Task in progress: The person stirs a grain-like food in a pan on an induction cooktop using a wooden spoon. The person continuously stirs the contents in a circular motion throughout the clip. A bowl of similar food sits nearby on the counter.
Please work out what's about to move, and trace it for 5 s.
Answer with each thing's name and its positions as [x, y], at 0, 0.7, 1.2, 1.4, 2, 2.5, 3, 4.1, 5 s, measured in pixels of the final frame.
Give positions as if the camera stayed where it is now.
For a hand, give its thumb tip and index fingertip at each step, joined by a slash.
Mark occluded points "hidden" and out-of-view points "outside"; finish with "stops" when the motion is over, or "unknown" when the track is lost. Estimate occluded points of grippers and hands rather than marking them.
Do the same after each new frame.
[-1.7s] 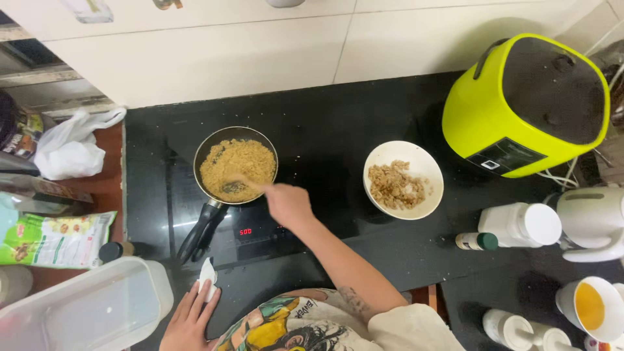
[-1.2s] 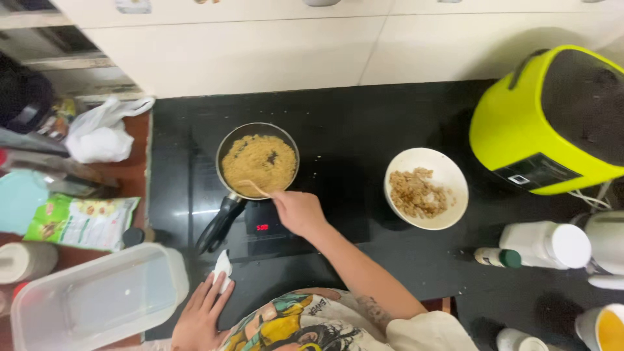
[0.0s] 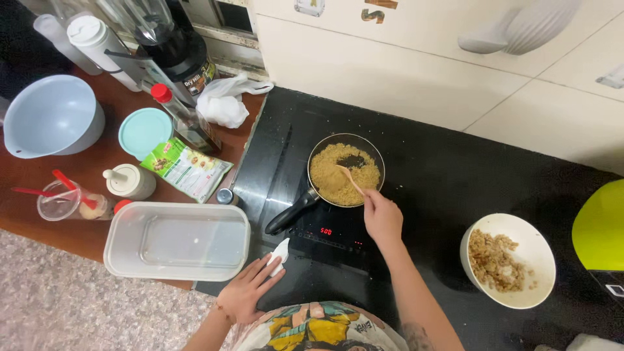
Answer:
small wooden fork: [352, 180] [357, 188] [376, 169] [352, 183] [362, 186] [381, 177] [340, 193] [360, 189] [359, 181]
right hand: [366, 199]/[362, 194] [369, 208]/[366, 204] [387, 185]/[385, 178] [368, 199]/[362, 193] [376, 206]/[371, 201] [391, 194]/[388, 188] [353, 209]/[347, 207] [372, 208]/[368, 202] [372, 200]/[370, 195]

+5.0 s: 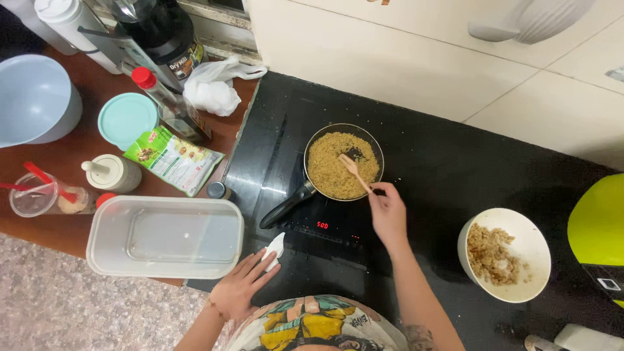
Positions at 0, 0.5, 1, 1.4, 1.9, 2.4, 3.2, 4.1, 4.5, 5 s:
small wooden fork: [357, 175] [384, 187] outside [404, 252] [386, 187] [386, 179] [378, 174] [355, 174] [370, 185] [378, 174]
right hand: [371, 195]/[368, 189] [428, 187]/[411, 189] outside [489, 196]/[471, 220] [399, 184]/[387, 186] [398, 183]/[393, 182] [401, 185]/[391, 183] [370, 191]/[365, 183] [395, 196]/[385, 195] [393, 187]/[386, 181]

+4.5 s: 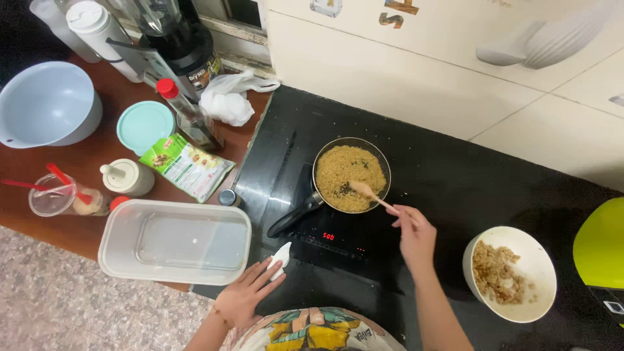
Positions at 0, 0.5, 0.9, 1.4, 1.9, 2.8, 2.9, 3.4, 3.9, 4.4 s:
small wooden fork: [377, 199] [385, 188] [367, 190] [371, 181] [366, 185] [381, 187] [369, 190] [382, 180] [357, 209] [369, 195]
right hand: [402, 210]/[392, 209] [400, 202]/[393, 195] [389, 210]/[378, 201] [394, 199]/[385, 193] [391, 192]/[383, 190] [395, 205]/[390, 199] [386, 207]/[380, 202] [396, 197]/[390, 193] [382, 220]/[373, 215] [389, 215]/[384, 209]

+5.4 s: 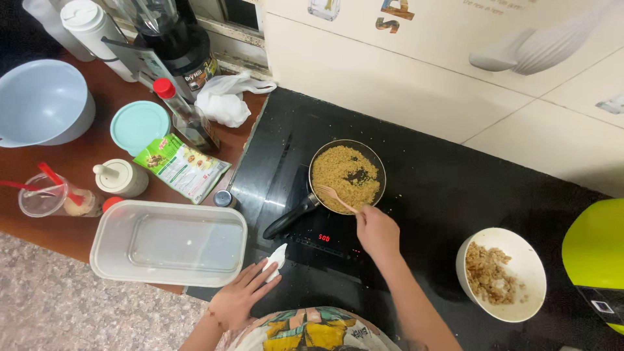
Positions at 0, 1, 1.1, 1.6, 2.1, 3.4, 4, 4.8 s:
small wooden fork: [342, 202] [365, 193] [356, 206] [370, 185] [380, 175] [379, 182] [348, 185] [368, 184]
left hand: [268, 317]/[281, 278] [269, 319]/[281, 276] [263, 323]/[281, 278] [271, 299]/[283, 273] [272, 297]/[280, 272] [265, 293]/[279, 275] [264, 301]/[280, 274] [267, 302]/[280, 273]
right hand: [358, 214]/[360, 222] [380, 207]/[376, 202] [374, 218]/[368, 211] [389, 195]/[383, 190] [399, 188]/[394, 183] [392, 198]/[387, 187] [370, 201]/[358, 187] [390, 197]/[381, 190]

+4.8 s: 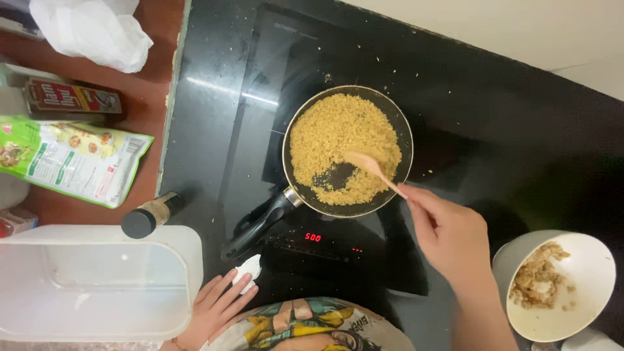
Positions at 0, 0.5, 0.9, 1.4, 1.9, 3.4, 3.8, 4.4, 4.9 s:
small wooden fork: [381, 175] [339, 177] [363, 177] [373, 154] [363, 157] [366, 179] [394, 171] [395, 167] [364, 172]
left hand: [244, 317]/[256, 288] [244, 320]/[257, 287] [249, 315]/[258, 288] [249, 314]/[258, 287] [242, 304]/[258, 287] [237, 295]/[257, 286] [236, 296]/[257, 287] [247, 318]/[258, 288] [247, 315]/[257, 287]
right hand: [417, 204]/[402, 190] [371, 202]/[353, 188] [383, 199]/[369, 181] [405, 185]/[385, 161] [398, 174]/[373, 158] [388, 210]/[377, 192] [416, 205]/[404, 186] [419, 203]/[410, 180] [395, 202]/[379, 184]

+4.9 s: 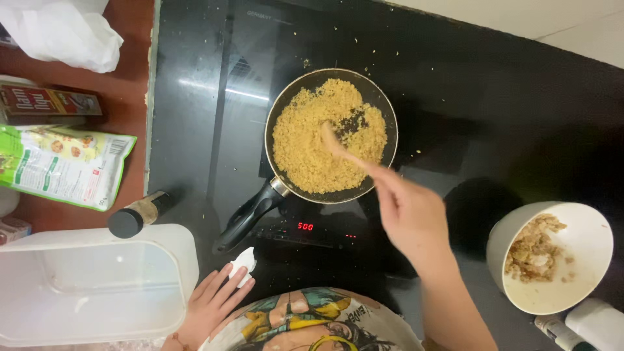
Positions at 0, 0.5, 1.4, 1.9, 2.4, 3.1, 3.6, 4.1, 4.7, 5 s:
small wooden fork: [348, 156] [343, 128] [340, 191] [333, 178] [343, 167] [367, 145] [360, 165] [355, 185] [388, 138] [344, 101]
right hand: [381, 184]/[364, 168] [372, 155]/[353, 137] [375, 214]/[350, 195] [371, 208]/[346, 190] [373, 203]/[356, 183] [392, 177]/[374, 155] [394, 191]/[374, 176] [395, 207]/[374, 195] [410, 163]/[404, 157] [374, 111]/[364, 107]

